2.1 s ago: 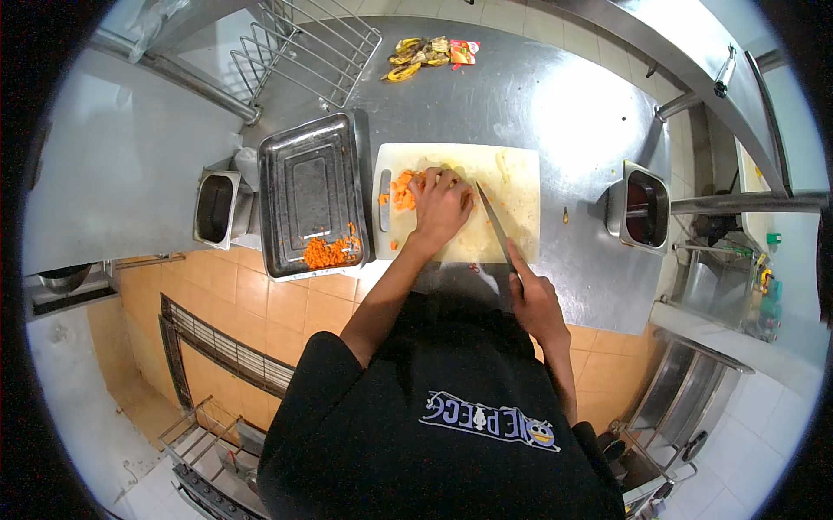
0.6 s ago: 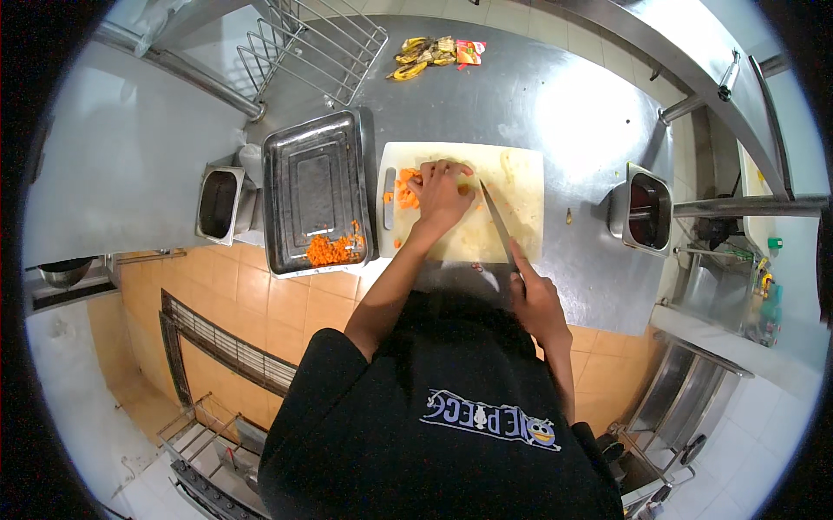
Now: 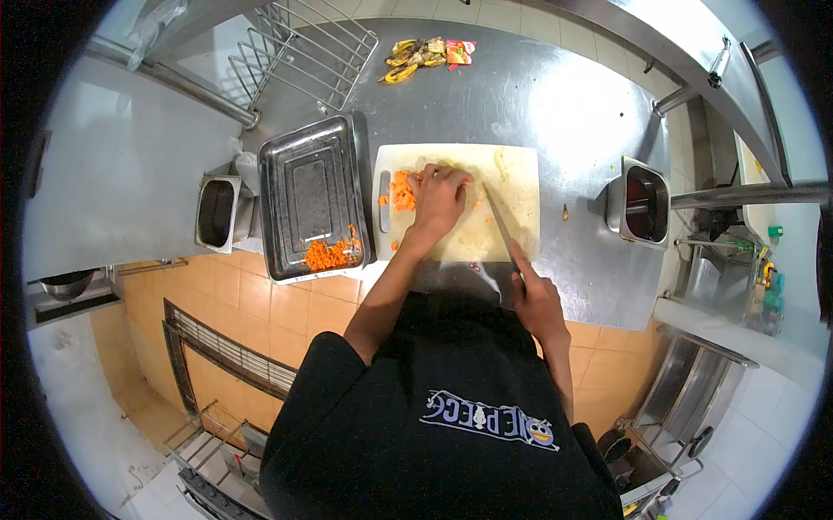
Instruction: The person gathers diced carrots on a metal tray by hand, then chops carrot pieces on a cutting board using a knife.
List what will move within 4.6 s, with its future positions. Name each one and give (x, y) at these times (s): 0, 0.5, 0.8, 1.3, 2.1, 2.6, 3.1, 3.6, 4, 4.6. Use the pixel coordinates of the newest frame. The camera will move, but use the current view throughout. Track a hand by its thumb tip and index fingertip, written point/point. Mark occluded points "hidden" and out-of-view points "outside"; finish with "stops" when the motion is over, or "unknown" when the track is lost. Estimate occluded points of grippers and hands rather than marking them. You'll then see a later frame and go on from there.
kitchen knife: (502, 230) (506, 233) (521, 261) (505, 243) (500, 239) (501, 236) (510, 242) (526, 254) (552, 238) (559, 244)
left hand: (459, 188)/(468, 181) (474, 193)/(475, 187) (484, 192)/(477, 176) (474, 203)/(472, 201) (472, 203)/(469, 199) (471, 202)/(469, 201) (486, 214)/(489, 196) (480, 202)/(481, 194) (543, 206)/(543, 201) (572, 197)/(574, 194)
right hand: (515, 278)/(514, 240) (517, 281)/(517, 243) (529, 297)/(529, 258) (517, 292)/(520, 253) (517, 286)/(513, 248) (515, 285)/(513, 246) (524, 290)/(520, 252) (533, 300)/(538, 267) (533, 281)/(533, 275) (541, 280)/(539, 273)

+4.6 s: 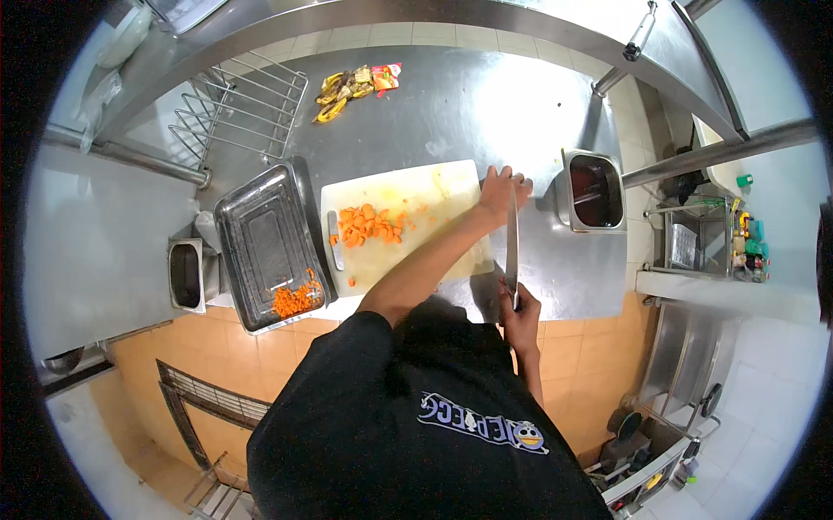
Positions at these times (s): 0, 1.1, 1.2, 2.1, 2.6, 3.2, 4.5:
kitchen knife: (513, 248) (508, 248) (505, 245) (483, 227) (471, 237) (437, 250) (447, 251)
carrot slices: (368, 226) (368, 226) (368, 226) (368, 226) (348, 228) (384, 226) (352, 226)
left hand: (521, 198)/(523, 194) (515, 193)/(515, 188) (515, 192)/(515, 187) (437, 216)/(431, 212) (398, 204)/(399, 196) (389, 212)/(387, 208) (418, 226)/(415, 224)
right hand: (500, 287)/(499, 280) (498, 292)/(495, 283) (496, 292)/(494, 283) (482, 278)/(475, 270) (466, 270)/(460, 279) (455, 285)/(460, 289) (464, 286)/(469, 283)

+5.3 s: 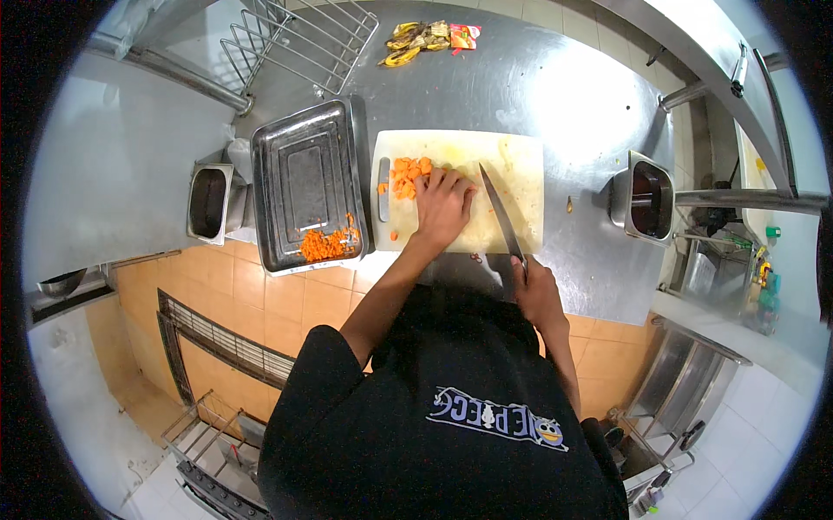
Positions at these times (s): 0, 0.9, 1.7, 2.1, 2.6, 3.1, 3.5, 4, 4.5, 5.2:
kitchen knife: (504, 220) (496, 225) (495, 228) (497, 227) (496, 227) (498, 225) (495, 228) (500, 229) (510, 238) (503, 243)
left hand: (471, 193)/(469, 190) (463, 188)/(463, 185) (466, 190)/(462, 187) (468, 190)/(463, 186) (467, 190)/(463, 186) (466, 191)/(462, 186) (467, 190)/(463, 186) (461, 188)/(463, 182) (476, 191)/(474, 165) (476, 189)/(486, 188)
right hand: (513, 260)/(519, 263) (507, 262)/(513, 264) (508, 264)/(516, 261) (508, 263)/(514, 265) (509, 262)/(516, 262) (508, 264)/(517, 266) (507, 265)/(515, 271) (510, 268)/(513, 264) (518, 277)/(536, 265) (509, 284)/(508, 282)

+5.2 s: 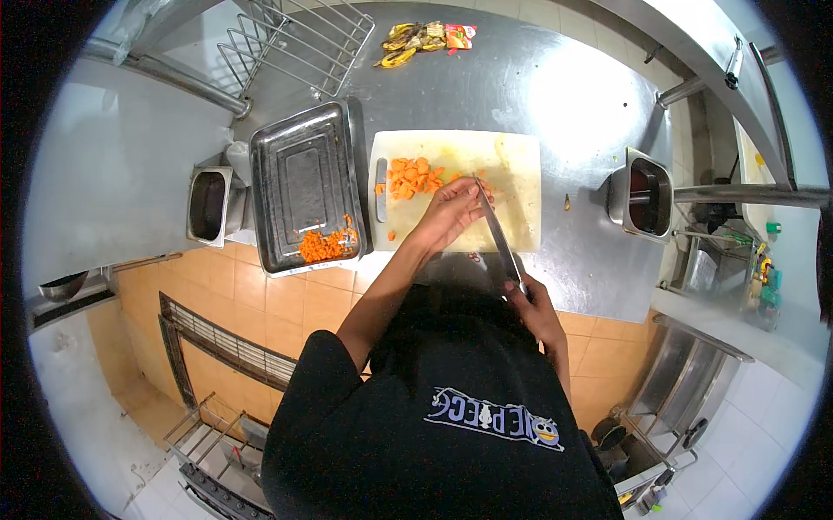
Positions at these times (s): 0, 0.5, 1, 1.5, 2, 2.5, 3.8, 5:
kitchen knife: (501, 242) (509, 231) (506, 231) (505, 235) (505, 236) (504, 233) (528, 229) (507, 224)
left hand: (472, 188)/(483, 187) (479, 189)/(488, 187) (479, 190)/(488, 190) (478, 188)/(487, 190) (478, 189)/(486, 188) (481, 189)/(487, 185) (489, 195)/(487, 191) (452, 180)/(452, 175)
right hand: (508, 282)/(507, 280) (515, 276)/(516, 270) (513, 277)/(520, 266) (509, 276)/(520, 265) (509, 275)/(519, 264) (508, 273)/(517, 257) (525, 271)/(532, 260) (514, 267)/(519, 256)

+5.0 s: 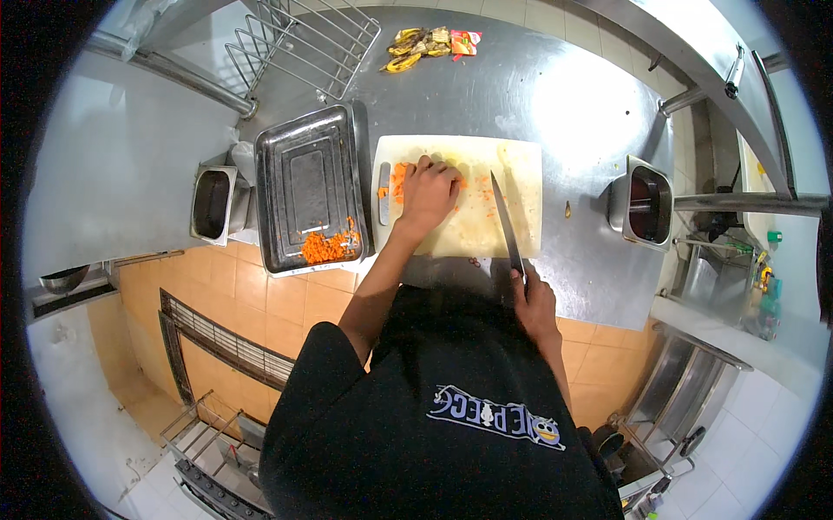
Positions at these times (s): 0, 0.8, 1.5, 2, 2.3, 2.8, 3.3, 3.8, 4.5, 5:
kitchen knife: (508, 230) (504, 230) (497, 232) (501, 236) (501, 233) (500, 237) (499, 242) (491, 245) (508, 246) (522, 242)
left hand: (455, 185)/(454, 181) (461, 186)/(460, 182) (468, 192)/(467, 188) (469, 190)/(465, 189) (466, 190)/(464, 189) (462, 193)/(464, 188) (458, 190)/(462, 183) (452, 196)/(454, 187) (452, 213)/(454, 208) (471, 214)/(475, 210)
right hand: (514, 273)/(519, 262) (510, 274)/(515, 266) (507, 269)/(514, 266) (510, 276)/(523, 270) (514, 272)/(526, 273) (511, 274)/(521, 269) (510, 281)/(520, 277) (505, 282)/(515, 276) (523, 279)/(526, 268) (528, 284)/(535, 256)

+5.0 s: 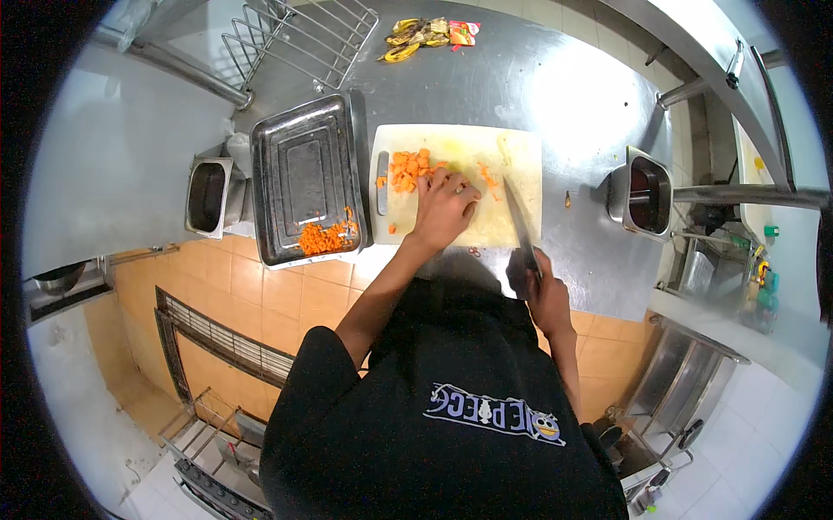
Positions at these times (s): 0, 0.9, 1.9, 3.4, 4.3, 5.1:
left hand: (470, 203)/(474, 200) (478, 204)/(480, 199) (503, 199)/(501, 194) (488, 188)/(489, 178) (507, 222)/(498, 174) (493, 197)/(498, 171)
right hand: (528, 275)/(534, 246) (529, 286)/(531, 248) (535, 286)/(535, 244) (531, 270)/(542, 239) (524, 269)/(527, 230) (536, 277)/(543, 237)

